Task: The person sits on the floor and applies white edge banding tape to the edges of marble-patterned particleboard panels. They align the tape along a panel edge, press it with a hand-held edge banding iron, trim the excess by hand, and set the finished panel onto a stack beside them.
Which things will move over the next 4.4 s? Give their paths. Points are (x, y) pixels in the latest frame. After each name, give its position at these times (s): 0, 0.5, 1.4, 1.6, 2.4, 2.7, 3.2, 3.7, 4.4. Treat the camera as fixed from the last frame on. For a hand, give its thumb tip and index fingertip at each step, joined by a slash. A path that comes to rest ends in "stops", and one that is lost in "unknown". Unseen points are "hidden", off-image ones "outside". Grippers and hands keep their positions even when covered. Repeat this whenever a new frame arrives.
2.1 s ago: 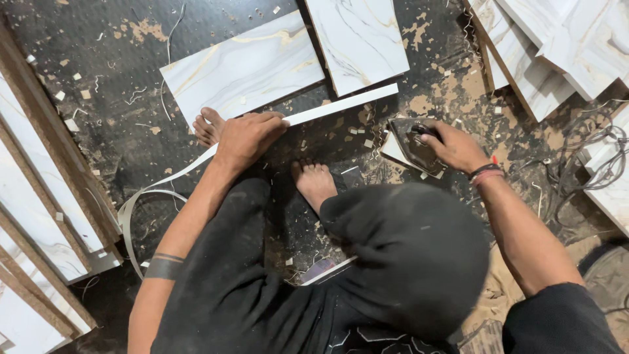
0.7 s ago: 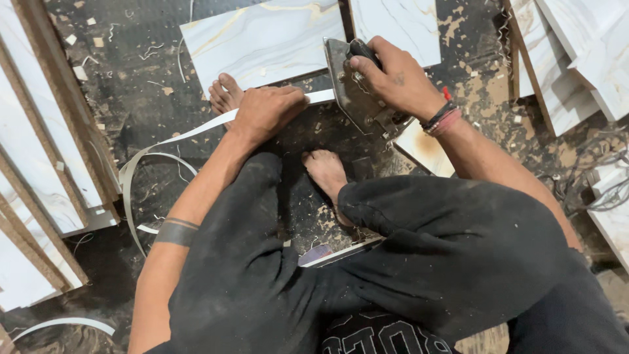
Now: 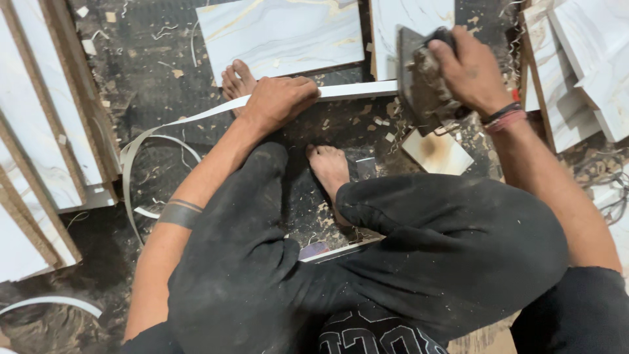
metal iron with black handle: (429, 79) (315, 92) (400, 80) (326, 88) (262, 104) (262, 104) (264, 102) (265, 103) (324, 94)
marble-patterned panel: (349, 93) (286, 97) (336, 96) (295, 99) (371, 96) (370, 97) (374, 95) (373, 95) (295, 106)
long white edge banding tape: (182, 121) (160, 124) (158, 127) (150, 129) (133, 135) (136, 140) (145, 135) (147, 133) (142, 142)
left hand: (314, 98)/(309, 94) (273, 102)/(265, 99) (274, 102)/(267, 97) (265, 103)/(259, 96) (253, 95)/(244, 95) (253, 96)/(242, 90) (251, 99)/(254, 97) (256, 109)/(254, 96) (261, 104)/(258, 88)
right hand: (435, 42)/(446, 51) (305, 58)/(317, 61) (406, 50)/(410, 52) (324, 59)/(338, 59) (257, 62)/(273, 65) (258, 64)/(275, 67) (259, 65)/(276, 67) (259, 66)/(277, 66) (332, 61)/(346, 63)

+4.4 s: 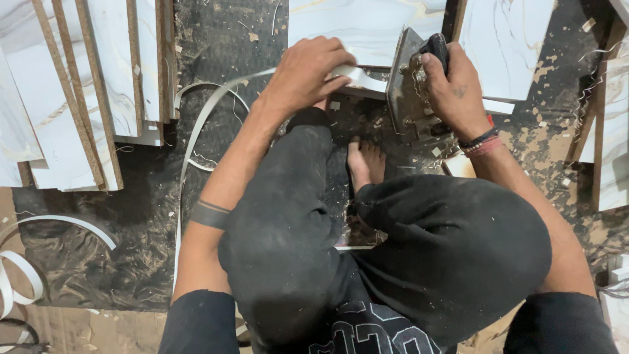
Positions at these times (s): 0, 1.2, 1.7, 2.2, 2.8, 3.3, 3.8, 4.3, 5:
metal iron with black handle: (413, 87) (428, 87) (544, 145) (507, 174) stops
marble-patterned panel: (378, 91) (382, 90) (419, 96) (422, 95) (422, 91) (418, 93) (423, 94) (447, 98) (412, 91)
long white edge banding tape: (226, 88) (245, 69) (256, 72) (260, 70) (250, 64) (239, 68) (246, 66) (261, 55) (259, 56)
left hand: (346, 82)/(349, 65) (330, 88)/(333, 74) (330, 85)/(335, 71) (330, 87)/(337, 72) (326, 90)/(333, 78) (328, 92)/(329, 89) (343, 87)/(348, 61) (354, 88)/(369, 63) (356, 85)/(366, 72)
right hand: (427, 57)/(436, 63) (432, 68)/(438, 68) (570, 120)/(561, 131) (546, 104)/(552, 99) (325, 71)/(339, 21) (310, 43)/(326, 49) (487, 55)/(476, 71) (356, 107)/(374, 54) (407, 122)/(425, 72)

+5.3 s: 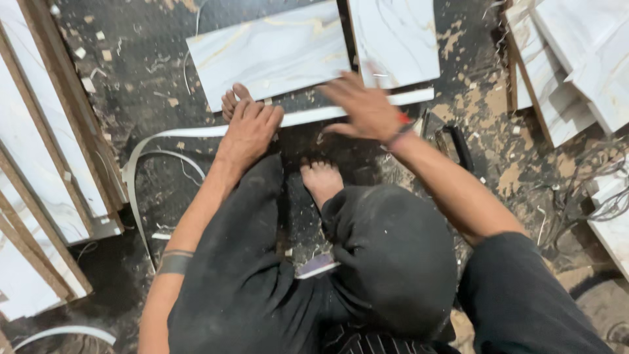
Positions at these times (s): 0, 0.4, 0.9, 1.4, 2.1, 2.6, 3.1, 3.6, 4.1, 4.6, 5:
metal iron with black handle: (447, 146) (447, 146) (447, 146) (447, 146) (447, 146) (445, 157) (461, 112) (393, 78) (283, 97) (267, 95) (266, 99)
marble-patterned panel: (329, 114) (341, 110) (312, 90) (330, 86) (312, 81) (309, 90) (308, 99) (287, 107) (263, 113) (268, 112) (270, 113)
long white edge banding tape: (167, 134) (165, 134) (133, 175) (136, 200) (131, 208) (129, 207) (123, 221) (107, 225) (149, 220) (155, 215) (141, 349)
left hand: (271, 124)/(277, 110) (270, 123)/(280, 106) (281, 99)/(263, 58) (301, 106)/(294, 78) (262, 93)/(257, 71) (262, 86)/(251, 65) (263, 96)/(253, 75) (257, 93)/(248, 76) (225, 80)/(232, 82) (246, 73)/(246, 79) (227, 69)/(225, 69)
right hand: (329, 133)/(323, 86) (381, 115)/(380, 75) (338, 104)/(338, 78) (343, 98)/(343, 84) (338, 103)/(354, 49) (445, 132)/(454, 131) (496, 42)/(487, 60) outside outside outside outside

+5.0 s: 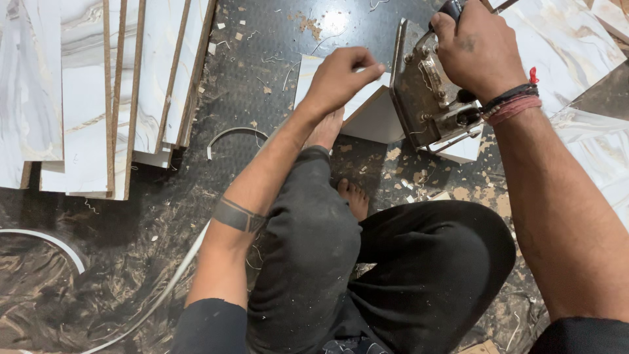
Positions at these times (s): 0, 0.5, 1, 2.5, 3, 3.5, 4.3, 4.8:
metal iron with black handle: (429, 88) (431, 90) (436, 86) (455, 86) (516, 155) (456, 221) hidden hidden
marble-patterned panel: (374, 118) (374, 118) (374, 118) (390, 115) (424, 106) (431, 105) (433, 115) (410, 122)
long white edge banding tape: (197, 246) (202, 230) (260, 100) (245, 86) stops
left hand: (384, 70)/(374, 71) (366, 95)/(358, 97) (329, 110)/(324, 90) (385, 105)/(375, 98) (395, 100)/(392, 75) (401, 89)/(398, 78) (378, 122)/(379, 111) (401, 107)/(394, 102)
right hand: (439, 17)/(456, 20) (438, 21)/(454, 21) (441, 19)/(454, 23) (452, 41)/(461, 40) (526, 131)/(522, 128) (458, 213)/(461, 207) (324, 74)/(340, 36) (379, 56)/(386, 63)

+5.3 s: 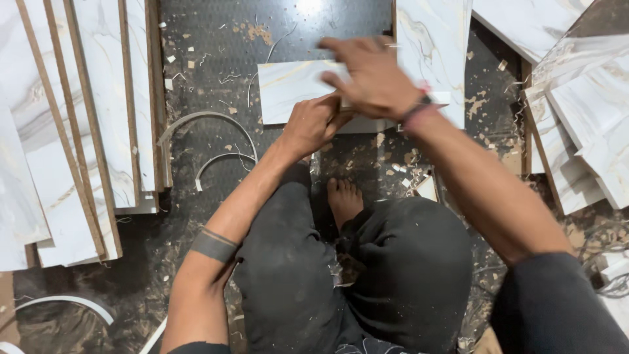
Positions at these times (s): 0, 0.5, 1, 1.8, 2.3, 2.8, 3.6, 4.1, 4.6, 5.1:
marble-patterned panel: (369, 120) (382, 116) (435, 166) (453, 118) (422, 77) (432, 54) stops
marble-patterned panel: (300, 84) (300, 84) (300, 84) (300, 84) (300, 84) (300, 84) (294, 63) (340, 117) (372, 147) (350, 136)
long white edge banding tape: (208, 114) (208, 114) (208, 114) (208, 114) (208, 114) (229, 89) (206, 33) (267, 45) (314, 79) (357, 96)
left hand: (348, 113)/(344, 105) (351, 119)/(348, 103) (363, 192)/(381, 168) (255, 165)/(260, 148) (235, 133)/(224, 127) (240, 114)/(234, 111) (206, 54)/(201, 46) (263, 70)/(260, 66) (309, 99)/(308, 75) (330, 114)/(336, 86)
right hand: (325, 78)/(324, 46) (387, 70)/(382, 59) (448, 176)/(418, 161) (479, 192)/(481, 170) (430, 143)/(424, 140) (384, 141)/(384, 145) (357, 105)/(367, 82) (335, 125)/(331, 86) (404, 136)/(426, 127) (380, 119)/(384, 96)

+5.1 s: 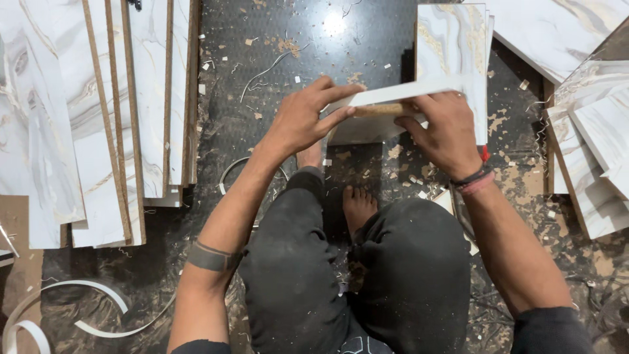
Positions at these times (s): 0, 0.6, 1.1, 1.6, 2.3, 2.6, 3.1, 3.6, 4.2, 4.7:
metal iron with black handle: (462, 211) (462, 211) (462, 211) (462, 211) (462, 211) (475, 214) (513, 150) (446, 87) (408, 88) (433, 85)
marble-patterned panel: (371, 120) (381, 126) (376, 120) (392, 115) (396, 113) (393, 117) (391, 117) (382, 118) (355, 121) (361, 118)
long white edge banding tape: (378, 95) (362, 110) (360, 103) (293, 124) (292, 126) (287, 134) (282, 135) (262, 145) (242, 172) (245, 163)
left hand: (352, 111)/(360, 86) (323, 121)/(326, 104) (347, 117)/(346, 84) (377, 106)/(382, 98) (382, 99)/(383, 94) (382, 101)/(382, 96) (383, 101)/(382, 96) (374, 99)/(376, 95) (345, 100)/(341, 96) (339, 102)/(340, 93)
right hand: (400, 120)/(404, 97) (430, 115)/(446, 84) (426, 108)/(431, 100) (430, 100)/(434, 92) (498, 152)/(498, 145) (482, 203)/(485, 199) (562, 118)/(551, 135) (456, 29)/(470, 44) (412, 36)/(428, 41) (442, 24)/(461, 29)

